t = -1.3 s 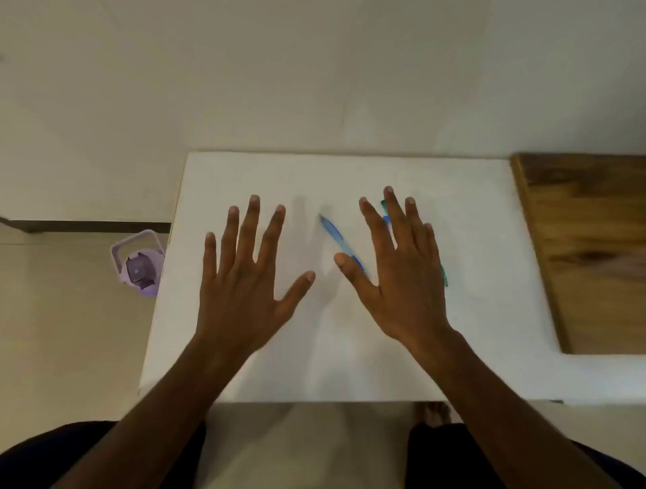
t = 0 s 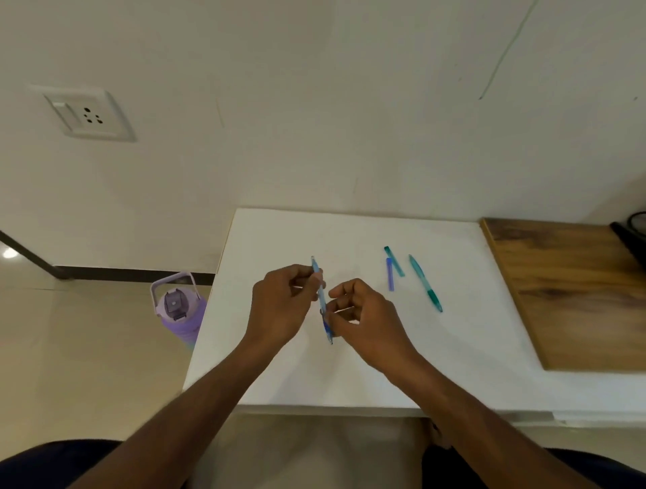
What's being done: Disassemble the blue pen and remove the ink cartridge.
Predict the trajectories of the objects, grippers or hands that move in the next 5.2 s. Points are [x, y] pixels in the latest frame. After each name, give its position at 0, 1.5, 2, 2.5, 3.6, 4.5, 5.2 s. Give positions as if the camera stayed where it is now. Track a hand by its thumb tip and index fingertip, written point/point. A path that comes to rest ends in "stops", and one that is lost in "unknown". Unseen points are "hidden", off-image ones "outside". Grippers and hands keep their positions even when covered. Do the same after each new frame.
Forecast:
blue mechanical pencil: [322, 300] [312, 331] [318, 336] [309, 341] [308, 349] stops
light blue pencil end cap: [313, 258] [337, 314] stops
tiny grey pencil eraser: hidden [326, 287] hidden hidden [348, 309] stops
clear blue lead case: [390, 275] [390, 275] [390, 275] [390, 275] [383, 272] [349, 315] [364, 299]
blue lead case cap: [389, 260] [389, 260] [389, 260] [389, 260] [376, 265] [335, 301] [337, 330]
left hand: [318, 270]/[320, 271] [330, 300]/[317, 300] [335, 305]/[322, 303] [321, 313]/[305, 310] [298, 287]/[291, 288] [332, 291]/[331, 289] [344, 292]/[330, 303]
right hand: [320, 309]/[331, 293] [333, 272]/[331, 279] [332, 284]/[331, 293] [343, 301]/[353, 305] [383, 279]/[390, 273] [334, 304]/[340, 303] [357, 290]/[362, 289]

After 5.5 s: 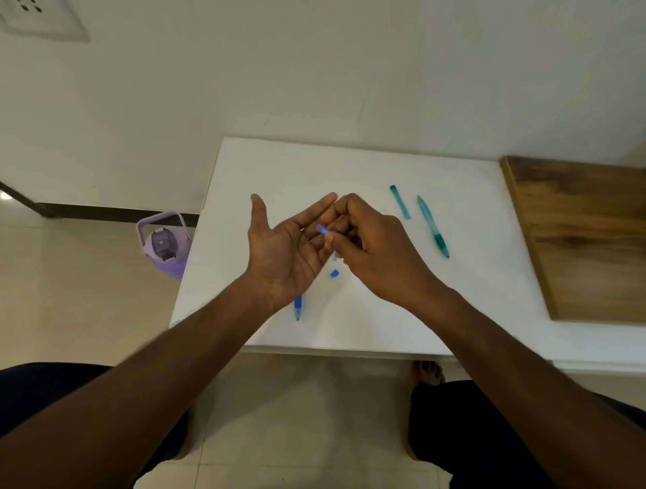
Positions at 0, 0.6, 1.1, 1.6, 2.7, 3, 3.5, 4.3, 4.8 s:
clear blue lead case: [325, 232] [326, 252] [331, 253] [343, 247] [334, 221] [335, 217] [338, 231] [330, 240] [332, 237]
left hand: [263, 195]/[337, 206] [262, 208]/[344, 205] [266, 209]/[346, 208] [256, 193]/[338, 191] [318, 203]/[317, 199] [316, 202]/[317, 194] [311, 199]/[310, 198] [302, 188]/[300, 192] [305, 189]/[306, 185]
right hand: [327, 232]/[331, 230] [311, 252]/[316, 240] [319, 259]/[318, 248] [318, 242]/[322, 233] [327, 221]/[331, 214] [329, 220]/[332, 214] [325, 220]/[326, 215] [316, 227]/[317, 222] [321, 222]/[318, 218]

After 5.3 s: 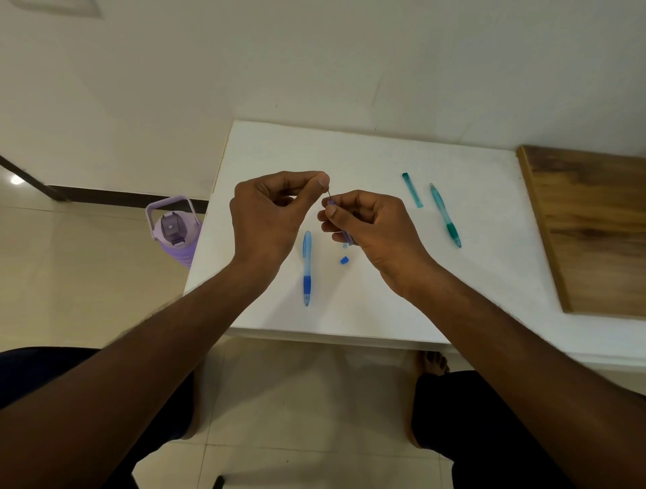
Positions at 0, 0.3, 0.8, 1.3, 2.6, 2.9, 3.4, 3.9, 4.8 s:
clear blue lead case: [341, 222] [335, 203] [341, 205] [344, 235] [361, 208] [376, 196] [342, 202] [359, 229] [380, 262]
left hand: [318, 179]/[316, 173] [312, 176]/[310, 176] [318, 179]/[319, 190] [263, 199]/[326, 199] [294, 178]/[321, 186] [319, 191]/[329, 192] [320, 181]/[322, 182] [325, 188]/[326, 188] [313, 182]/[314, 189]
right hand: [331, 206]/[327, 202] [333, 205]/[330, 200] [335, 204]/[336, 199] [322, 231]/[321, 220] [339, 204]/[341, 195] [354, 191]/[357, 180] [337, 202]/[340, 195] [342, 198]/[337, 199] [374, 238]/[381, 237]

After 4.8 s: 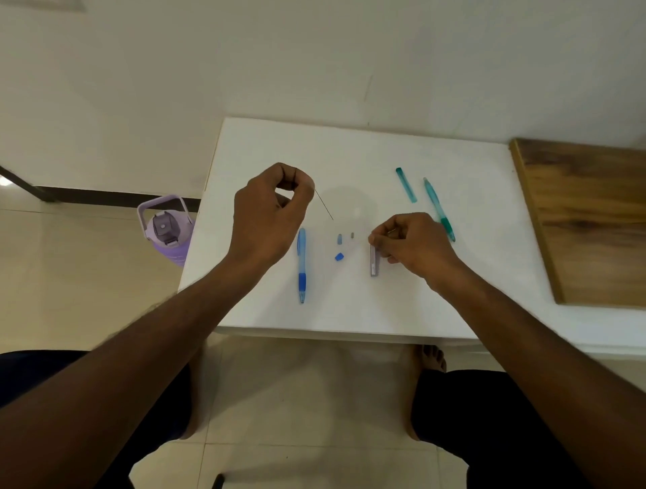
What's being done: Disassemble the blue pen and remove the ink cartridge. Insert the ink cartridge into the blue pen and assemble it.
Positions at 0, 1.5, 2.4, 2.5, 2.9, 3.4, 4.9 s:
blue mechanical pencil: [302, 265] [334, 216] [341, 209] [340, 209] [339, 208] [316, 184] [316, 207]
tiny grey pencil eraser: [352, 235] [352, 235] [352, 235] [352, 235] [352, 235] [352, 235] [346, 190]
left hand: [305, 179]/[306, 185] [333, 225]/[324, 220] [341, 216]/[336, 203] [340, 216]/[334, 203] [340, 213]/[334, 202] [320, 189]/[315, 182] [329, 203]/[327, 195]
right hand: [368, 234]/[375, 233] [374, 181]/[371, 184] [373, 177]/[371, 181] [372, 178]/[371, 182] [355, 191]/[354, 192] [351, 221]/[354, 215] [354, 185]/[353, 191]

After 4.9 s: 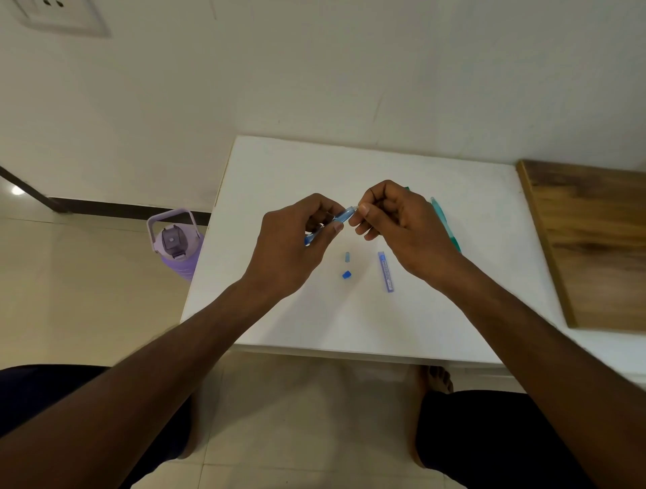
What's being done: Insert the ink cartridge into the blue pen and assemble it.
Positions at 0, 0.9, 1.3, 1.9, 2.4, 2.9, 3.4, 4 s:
blue mechanical pencil: [328, 226] [326, 228] [315, 214] [317, 218] [321, 219] [321, 220] [316, 242] [320, 262]
light blue pencil end cap: [347, 257] [347, 257] [347, 243] [347, 220] [347, 198] [345, 205] [336, 201] [318, 224]
tiny grey pencil eraser: [356, 209] [356, 217] [337, 194] [341, 199] hidden hidden hidden hidden
left hand: [339, 221]/[337, 213] [338, 225]/[340, 218] [322, 212]/[320, 205] [324, 217]/[323, 209] [327, 218]/[327, 212] [329, 219]/[330, 211] [328, 220]/[327, 221] [325, 241]/[309, 235]
right hand: [364, 203]/[363, 209] [361, 216]/[359, 215] [337, 245]/[349, 243] [347, 257]/[343, 250] [355, 196]/[352, 186] [351, 206]/[348, 197] [353, 205]/[356, 194] [345, 273]/[341, 265]

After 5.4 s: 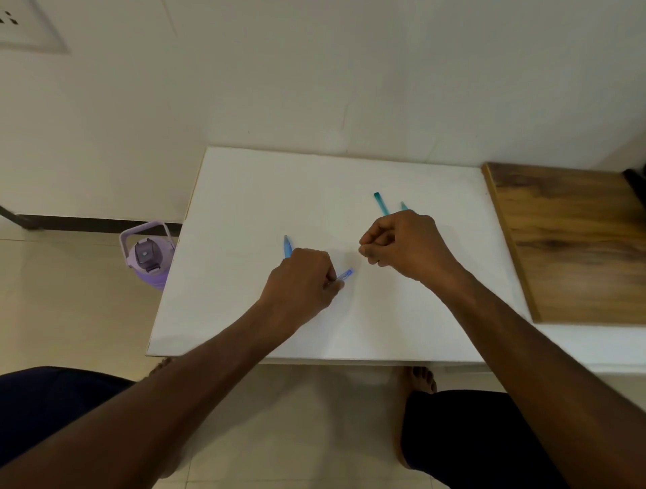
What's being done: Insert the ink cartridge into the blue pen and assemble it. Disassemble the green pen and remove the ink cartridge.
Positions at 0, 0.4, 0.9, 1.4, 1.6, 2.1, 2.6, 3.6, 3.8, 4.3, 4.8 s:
clear blue lead case: [344, 275] [339, 255] [328, 236] [317, 240] [307, 245] [310, 238] [322, 260] stops
blue lead case cap: hidden hidden hidden [324, 234] [315, 238] [318, 215] [321, 239] [320, 241] [320, 241] [320, 241] hidden
green mechanical pencil: [405, 207] [405, 207] [405, 207] [405, 207] [405, 207] [405, 207] [405, 207] [409, 232] [335, 212] [277, 251] [274, 267]
pale green pencil end cap: hidden hidden hidden hidden hidden hidden hidden [397, 208] [350, 179] [317, 215] [348, 206]
left hand: [340, 278]/[326, 281] [339, 263]/[330, 264] [327, 245]/[320, 248] [318, 249]/[311, 249] [312, 251]/[304, 249] [316, 238]/[309, 245] [294, 276]/[272, 274] [295, 250]/[284, 254] [305, 238]/[304, 239] [312, 229]/[312, 231] [318, 242]/[316, 243]
right hand: [363, 250]/[366, 245] [355, 235]/[357, 230] [345, 234]/[346, 231] [332, 226]/[331, 225] [326, 232]/[325, 229] [313, 228]/[312, 216] [318, 247]/[331, 249] [412, 234]/[421, 219] [356, 229]/[366, 213] [325, 212]/[321, 209] [354, 200]/[350, 205]

